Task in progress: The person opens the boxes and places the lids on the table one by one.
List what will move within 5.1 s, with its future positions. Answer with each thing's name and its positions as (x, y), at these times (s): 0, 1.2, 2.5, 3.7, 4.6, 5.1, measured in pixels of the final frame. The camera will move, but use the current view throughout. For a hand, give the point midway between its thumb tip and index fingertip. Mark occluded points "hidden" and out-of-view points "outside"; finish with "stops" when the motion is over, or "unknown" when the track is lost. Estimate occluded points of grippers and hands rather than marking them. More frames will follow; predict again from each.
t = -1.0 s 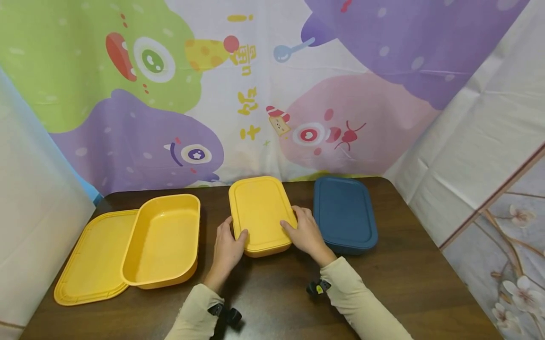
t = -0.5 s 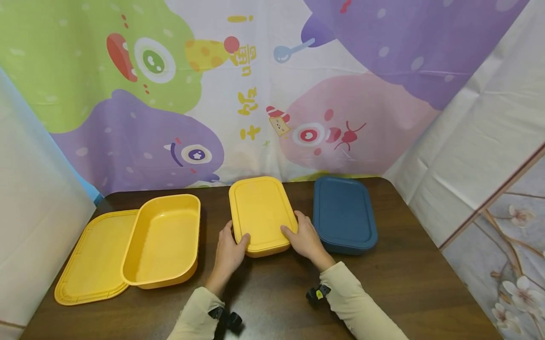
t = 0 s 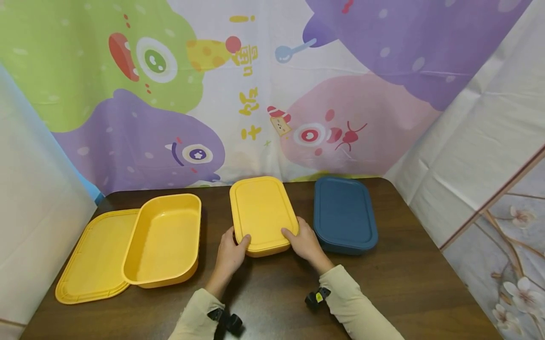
yellow plastic lid: (263, 212) (264, 215) (275, 219) (283, 223) stops
yellow plastic box: (265, 226) (266, 228) (276, 232) (284, 236) stops
left hand: (240, 227) (240, 227) (249, 232) (257, 236) stops
right hand: (286, 219) (287, 222) (297, 229) (305, 234) stops

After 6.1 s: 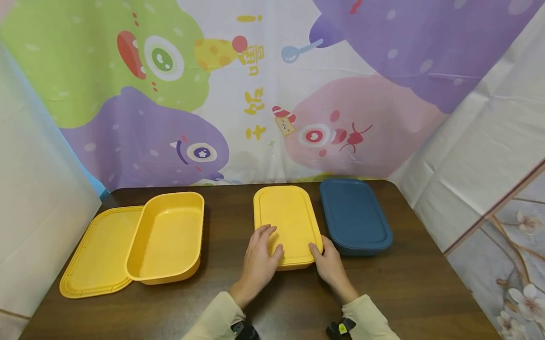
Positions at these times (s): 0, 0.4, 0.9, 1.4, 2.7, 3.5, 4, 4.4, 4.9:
left hand: (277, 233) (292, 241) (301, 254) (301, 258) (301, 258) (301, 258) (301, 256) (300, 253) (297, 244)
right hand: (308, 236) (308, 236) (308, 237) (309, 237) (306, 247) stops

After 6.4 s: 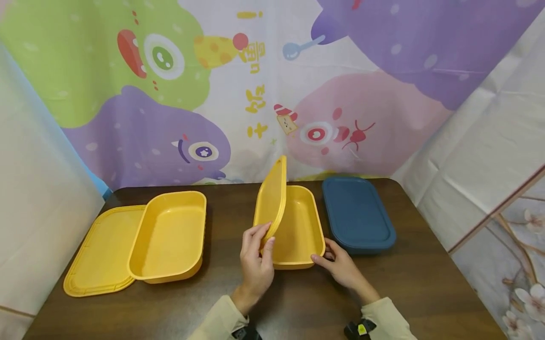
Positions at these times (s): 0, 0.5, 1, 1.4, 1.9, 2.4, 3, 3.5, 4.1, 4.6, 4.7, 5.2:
yellow plastic lid: (272, 200) (264, 199) (256, 197) (253, 198) (249, 202) (247, 207) (249, 211) (249, 214) (245, 216) (242, 218) stops
left hand: (270, 228) (259, 226) (250, 225) (245, 226) (241, 226) (240, 227) (240, 229) (240, 230) (239, 236) (237, 241) stops

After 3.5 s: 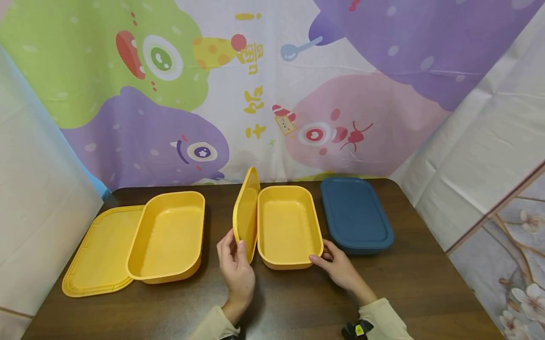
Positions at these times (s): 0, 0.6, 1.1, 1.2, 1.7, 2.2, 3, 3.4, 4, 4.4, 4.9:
yellow plastic lid: (247, 214) (243, 217) (241, 218) (241, 218) (240, 220) (238, 221) (233, 223) (232, 225) (233, 227) stops
left hand: (238, 231) (237, 236) (235, 241) (235, 242) (236, 245) (233, 246) (223, 249) (222, 251) (223, 254) (225, 256) (228, 259)

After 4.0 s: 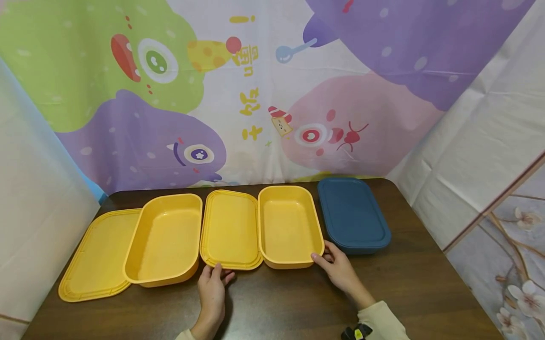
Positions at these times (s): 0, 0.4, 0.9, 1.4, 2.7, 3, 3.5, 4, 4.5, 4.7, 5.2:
left hand: (221, 256) (223, 258) (225, 261) (225, 263) (227, 266) (238, 261) (251, 255) (256, 256) (272, 263) (276, 264) (280, 253)

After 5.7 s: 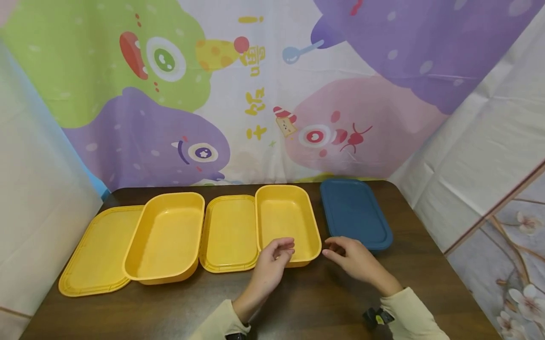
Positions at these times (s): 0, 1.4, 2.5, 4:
left hand: (289, 242) (320, 224) (331, 228) (333, 238)
right hand: (318, 243) (349, 218) (373, 218) (375, 227)

